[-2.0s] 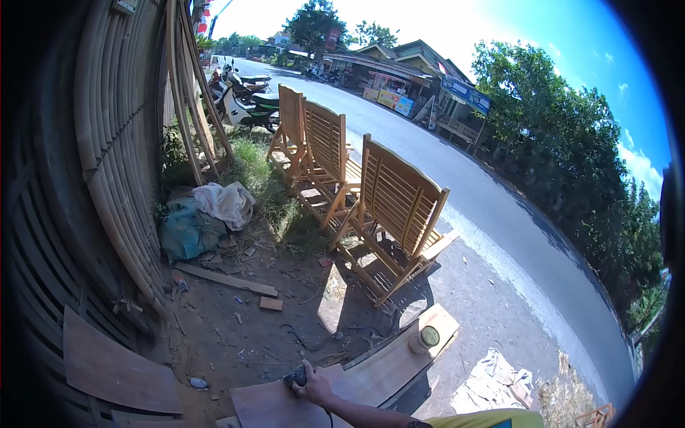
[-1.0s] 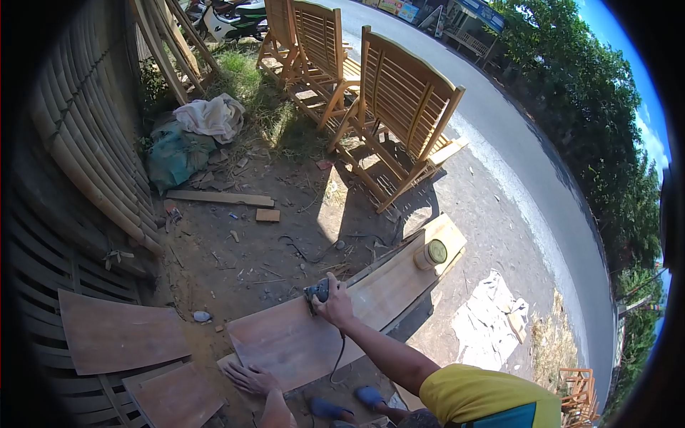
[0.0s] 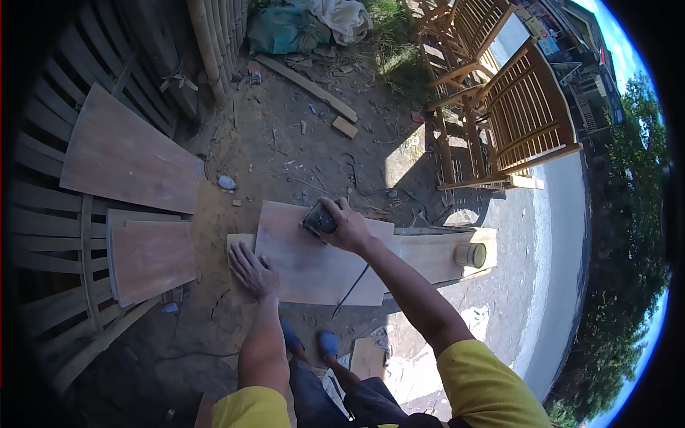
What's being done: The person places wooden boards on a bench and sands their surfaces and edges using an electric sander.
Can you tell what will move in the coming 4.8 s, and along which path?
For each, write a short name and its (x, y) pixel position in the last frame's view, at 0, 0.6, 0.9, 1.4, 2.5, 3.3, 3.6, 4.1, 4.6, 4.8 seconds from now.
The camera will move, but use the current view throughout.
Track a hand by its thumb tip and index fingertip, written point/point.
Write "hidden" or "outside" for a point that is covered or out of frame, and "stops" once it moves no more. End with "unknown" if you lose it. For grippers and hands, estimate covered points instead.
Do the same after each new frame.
dark teal electric palm sander: (320, 219) (267, 218) (276, 214) (271, 232) (345, 215) (283, 214) (340, 223) (337, 236) (395, 242) (373, 238)
right hand: (320, 236)/(318, 198) (276, 227)/(260, 196) (282, 223)/(265, 194) (278, 243)/(262, 212) (341, 227)/(360, 199) (278, 230)/(295, 193) (334, 233)/(358, 207) (331, 248)/(357, 220) (387, 244)/(415, 232) (365, 242)/(394, 226)

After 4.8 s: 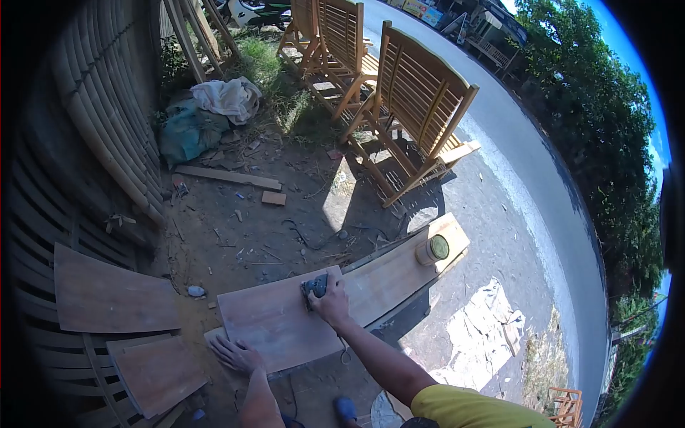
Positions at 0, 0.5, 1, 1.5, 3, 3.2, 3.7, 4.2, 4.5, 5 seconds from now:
dark teal electric palm sander: (315, 288) (279, 303) (300, 289) (310, 288) (241, 299) (226, 308) (269, 309) (241, 316) (212, 326) (225, 348)
left hand: (236, 342)/(216, 337) (235, 342)/(216, 337) (235, 342)/(216, 336) (234, 342)/(216, 337) (235, 341)/(216, 337) (235, 341)/(216, 337) (236, 340)/(215, 335) (236, 340)/(213, 338) (245, 350)/(214, 348) outside
right hand: (310, 294)/(329, 268) (278, 314)/(287, 282) (298, 295)/(314, 268) (306, 294)/(324, 268) (239, 311)/(248, 278) (229, 323)/(228, 285) (282, 322)/(261, 296) (252, 321)/(229, 302) (216, 331)/(203, 304) (231, 369)/(214, 335)

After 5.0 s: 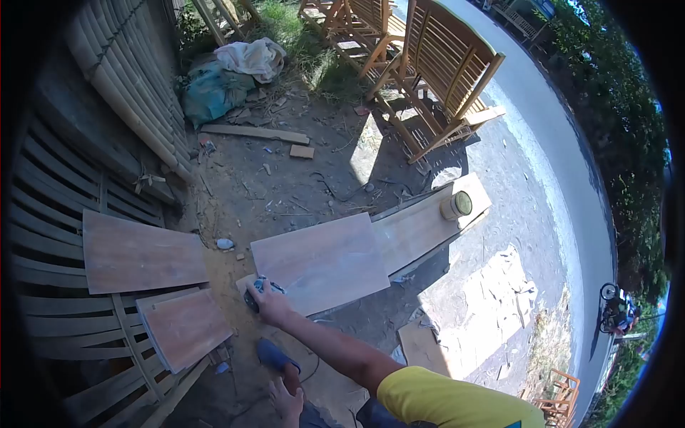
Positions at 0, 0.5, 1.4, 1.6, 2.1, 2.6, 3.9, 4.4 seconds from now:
dark teal electric palm sander: (258, 293) (370, 248) (331, 264) (356, 256) (297, 299) (354, 287) (258, 326) (253, 294)
left hand: (301, 391)/(277, 378) (291, 396)/(277, 397) (281, 399)/(271, 399) (278, 402)/(269, 402) (284, 403)/(274, 402) (289, 405)/(276, 403) stops
right hand: (263, 314)/(248, 280) (365, 253)/(387, 234) (328, 270)/(345, 244) (352, 258)/(375, 240) (294, 315)/(301, 284) (351, 290)/(370, 268) (260, 340)/(255, 309) (253, 303)/(255, 272)

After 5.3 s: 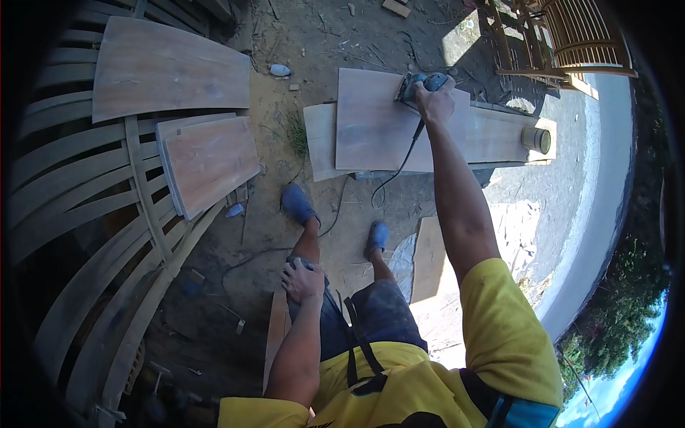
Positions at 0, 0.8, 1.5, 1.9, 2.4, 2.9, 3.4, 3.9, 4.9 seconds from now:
dark teal electric palm sander: (418, 88) (474, 115) (515, 189) (514, 260) (525, 263) (541, 253) (543, 239) (531, 195) (496, 189)
rectangular pinkish wooden board: (398, 122) (398, 122) (399, 123) (482, 156) (549, 186) (462, 160) (437, 152) (434, 160) (448, 152)
left hand: (309, 266)/(296, 261) (346, 201)/(330, 191) (358, 83)/(330, 85) (478, 117)/(466, 117) (576, 202)/(569, 185) (403, 188)/(402, 172) (387, 179)/(380, 160) (398, 190)/(389, 178) (395, 182)/(381, 168)
right hand: (418, 83)/(448, 77) (470, 116)/(491, 106) (515, 195)/(529, 185) (513, 262)/(526, 255) (527, 263)/(539, 257) (540, 258)/(557, 244) (537, 250)/(559, 222) (527, 200)/(553, 176) (476, 213)/(509, 169)

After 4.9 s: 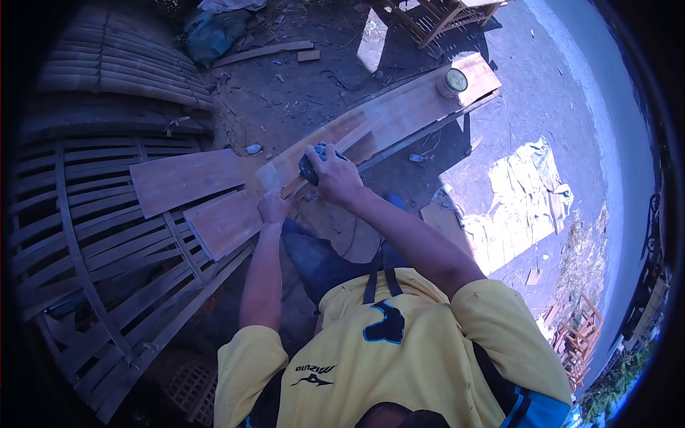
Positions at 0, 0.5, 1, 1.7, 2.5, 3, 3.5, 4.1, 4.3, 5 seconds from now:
dark teal electric palm sander: (314, 164) (330, 144) (376, 112) (377, 112) (273, 202) (252, 220) (262, 210) (304, 136) (282, 172) (270, 176)
rectangular pinkish wooden board: (337, 152) (334, 156) (334, 158) (335, 158) (310, 172) (309, 171) (311, 155) (310, 155) (317, 146) (308, 144)
left hand: (294, 192)/(284, 189) (295, 192)/(285, 188) (296, 193)/(287, 189) (296, 193)/(286, 187) (283, 202)/(278, 193) (288, 194)/(283, 188) (280, 200)/(274, 192) (281, 198)/(276, 191) (281, 198)/(277, 193) (276, 202)/(272, 192)
right hand: (313, 186)/(310, 148) (329, 163)/(331, 125) (373, 121)/(389, 87) (375, 112)/(391, 82) (282, 210)/(264, 179) (264, 227)/(243, 198) (271, 218)/(257, 186) (306, 143)/(309, 108) (289, 189)/(277, 152) (280, 191)/(267, 158)

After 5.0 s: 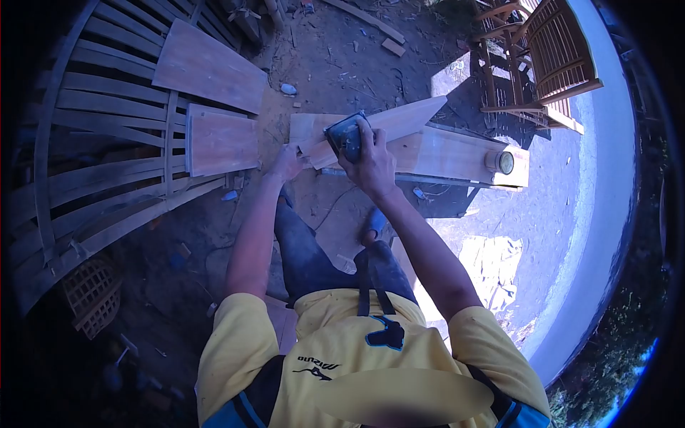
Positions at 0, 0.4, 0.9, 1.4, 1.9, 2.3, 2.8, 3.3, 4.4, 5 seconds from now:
dark teal electric palm sander: (347, 137) (400, 123) (396, 139) (413, 139) (376, 148) (373, 160) (424, 134) (458, 120) (343, 171) (412, 136)
rectangular pinkish wooden board: (377, 129) (371, 136) (367, 157) (374, 156) (384, 152) (390, 146) (383, 145) (382, 143) (392, 139) (387, 140)
left hand: (307, 159)/(308, 147) (311, 161)/(312, 149) (334, 178)/(326, 167) (333, 183)/(325, 172) (331, 177)/(322, 168) stops
right hand: (343, 158)/(361, 119) (398, 137)/(420, 105) (394, 137)/(404, 100) (407, 137)/(419, 106) (373, 156)/(390, 117) (372, 177)/(386, 135) (421, 142)/(446, 115) (457, 120)/(481, 101) (339, 191)/(347, 149) (402, 151)/(427, 116)

